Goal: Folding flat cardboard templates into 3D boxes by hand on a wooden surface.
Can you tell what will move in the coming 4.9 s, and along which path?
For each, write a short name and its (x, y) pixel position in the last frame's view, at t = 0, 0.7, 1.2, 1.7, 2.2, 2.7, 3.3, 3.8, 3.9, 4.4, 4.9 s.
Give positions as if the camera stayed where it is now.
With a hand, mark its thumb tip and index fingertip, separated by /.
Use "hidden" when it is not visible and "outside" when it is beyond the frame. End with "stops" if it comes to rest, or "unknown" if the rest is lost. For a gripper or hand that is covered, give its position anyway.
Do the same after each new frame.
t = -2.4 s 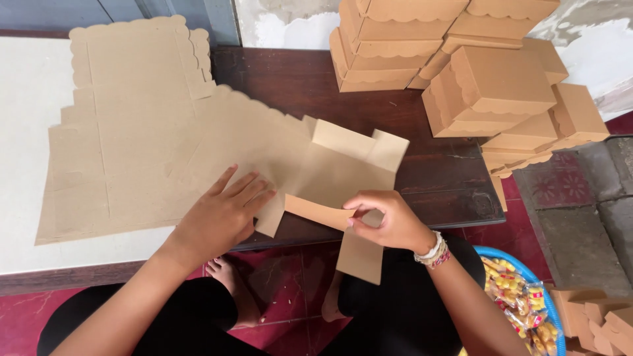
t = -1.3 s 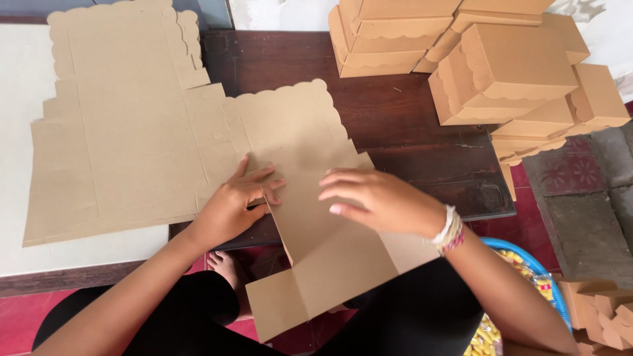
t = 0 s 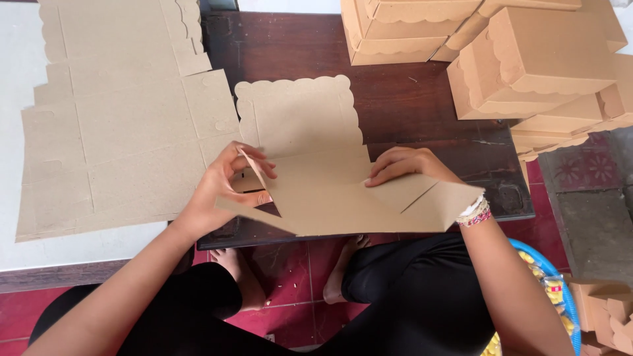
scalloped brown cardboard box template: (318, 188) (326, 120) (314, 86) (312, 87) (320, 104) (323, 111) (317, 112) stops
left hand: (275, 202)/(263, 163) (262, 157)/(244, 151) (254, 132)/(235, 121) (274, 154)/(260, 140) (281, 167)/(260, 145) (280, 167)/(253, 136) (276, 170)/(271, 152) (286, 178)/(289, 171) (287, 178)/(289, 171) (270, 169)/(271, 142) (272, 168)/(268, 147)
right hand: (384, 207)/(373, 189) (381, 160)/(385, 137) (362, 151)/(363, 140) (361, 150)/(364, 133) (363, 171)/(381, 152) (361, 172)/(381, 152) (353, 177)/(344, 178) (332, 186)/(344, 177) (331, 186)/(346, 177) (323, 187)/(342, 178) (308, 183)/(331, 179)

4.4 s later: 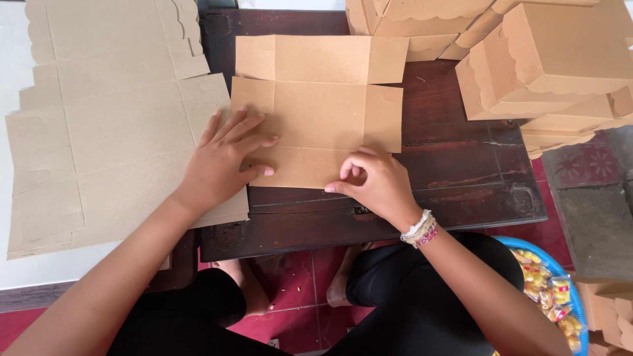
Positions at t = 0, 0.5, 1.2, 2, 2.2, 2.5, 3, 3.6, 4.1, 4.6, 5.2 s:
scalloped brown cardboard box template: (318, 116) (319, 116) (317, 116) (318, 114) (318, 114) (318, 114) (318, 115) (318, 114) (318, 116) (319, 115) (340, 131)
left hand: (272, 170)/(273, 142) (274, 170)/(270, 148) (274, 172)/(267, 150) (275, 175)/(266, 154) (273, 174)/(267, 154) (273, 174)/(267, 154) (273, 174)/(268, 155) (273, 174)/(269, 154) (274, 177)/(268, 155) (249, 139)/(229, 109) (260, 142)/(247, 107)
right hand: (328, 189)/(348, 179) (312, 185)/(336, 181) (284, 184)/(307, 182) (266, 187)/(291, 174) (275, 187)/(299, 173) (294, 187)/(315, 166) (314, 187)/(334, 167) (342, 187)/(362, 172) (360, 188)/(380, 175) (389, 168)/(407, 144) (393, 171)/(406, 143)

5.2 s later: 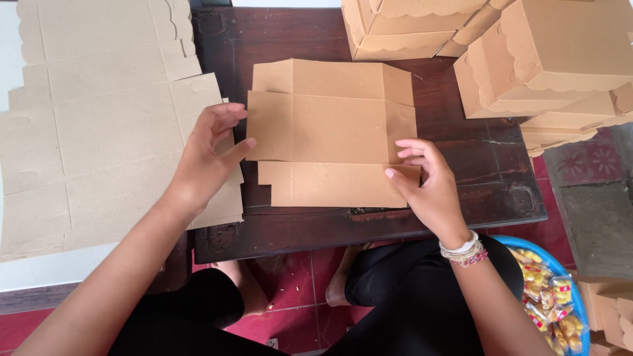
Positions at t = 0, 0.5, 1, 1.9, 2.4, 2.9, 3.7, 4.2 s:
scalloped brown cardboard box template: (335, 132) (358, 145) (297, 233) (301, 176) (295, 156) stops
left hand: (253, 144)/(240, 108) (256, 152)/(259, 106) (238, 119)/(238, 131) (206, 122)/(215, 99) (298, 209)/(306, 178) (299, 209)/(307, 180) (296, 211)/(321, 190) (299, 212)/(310, 200)
right hand: (390, 172)/(402, 143) (424, 215)/(445, 219) (396, 299)/(362, 279) (315, 243)/(319, 242) (335, 215)/(335, 206) (340, 205)/(337, 199) (333, 182)/(351, 184) (332, 183)/(350, 183)

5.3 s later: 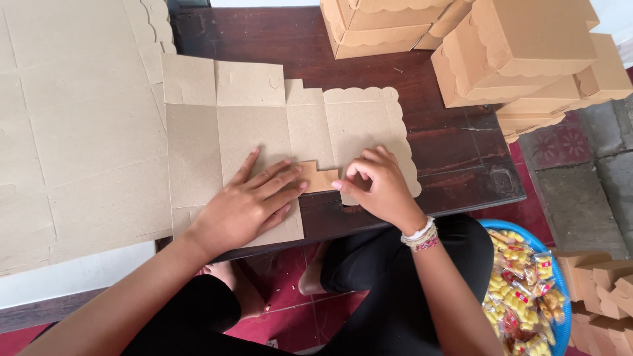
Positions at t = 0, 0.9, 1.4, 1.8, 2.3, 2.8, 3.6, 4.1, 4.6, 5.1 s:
scalloped brown cardboard box template: (283, 149) (284, 151) (285, 150) (285, 147) (283, 149) (282, 150) (284, 150) (285, 149) (285, 150) (300, 175)
left hand: (292, 205)/(299, 195) (291, 203)/(311, 172) (291, 204)/(309, 170) (291, 203)/(307, 169) (290, 203)/(304, 170) (289, 205)/(302, 172) (290, 203)/(305, 184) (291, 203)/(304, 181) (325, 197)/(325, 163) (313, 227)/(303, 240)
right hand: (332, 185)/(354, 185) (322, 189)/(346, 183) (314, 190)/(340, 185) (309, 188)/(337, 178) (301, 191)/(329, 169) (290, 192)/(319, 170) (324, 188)/(352, 172) (328, 185)/(350, 176) (362, 164)/(368, 163) (424, 181)/(432, 173)

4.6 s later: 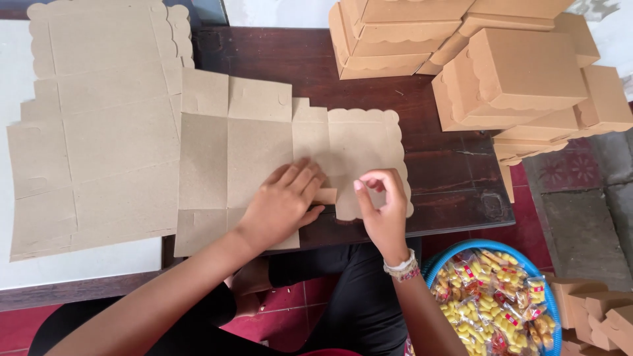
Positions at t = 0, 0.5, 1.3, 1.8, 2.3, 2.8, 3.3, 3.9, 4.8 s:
scalloped brown cardboard box template: (287, 162) (297, 188) (280, 204) (269, 231) (309, 212) (319, 195) (320, 190) stops
left hand: (321, 208)/(322, 176) (306, 237)/(296, 248) (204, 221)/(193, 237) (209, 188)/(222, 186) (216, 107)/(242, 92) (290, 253)/(291, 223) (294, 258)/(294, 216) (291, 237)/(292, 218) (288, 227)/(300, 229)
right hand: (356, 181)/(362, 180) (413, 201)/(420, 195) (356, 206)/(343, 191) (332, 262)/(334, 262) (325, 274)/(316, 269) (303, 247)/(307, 246) (325, 254)/(313, 242) (323, 231)/(326, 233) (317, 221)/(333, 217)

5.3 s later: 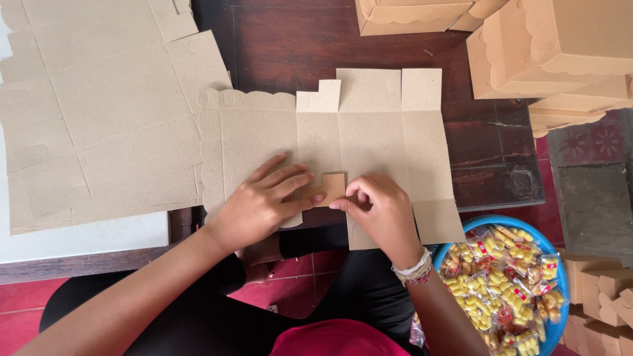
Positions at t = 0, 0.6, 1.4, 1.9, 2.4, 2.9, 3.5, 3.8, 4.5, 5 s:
scalloped brown cardboard box template: (341, 158) (340, 158) (340, 158) (341, 156) (343, 161) (343, 157) (331, 183) (334, 170) (332, 183) (340, 177)
left hand: (300, 196)/(310, 205) (298, 194)/(314, 198) (296, 191)/(312, 195) (295, 191)/(301, 201) (299, 195)/(308, 190) (322, 219)/(319, 196) (279, 198)/(272, 197) (274, 157)/(266, 172) (284, 136)/(264, 95) (325, 115)/(343, 74)
right hand: (332, 201)/(350, 196) (313, 204)/(339, 196) (295, 204)/(326, 192) (314, 203)/(354, 188) (336, 200)/(371, 190) (353, 201)/(355, 192) (387, 180)/(383, 155) (386, 126)/(415, 74) (382, 122)/(387, 102) (457, 125)/(465, 106)

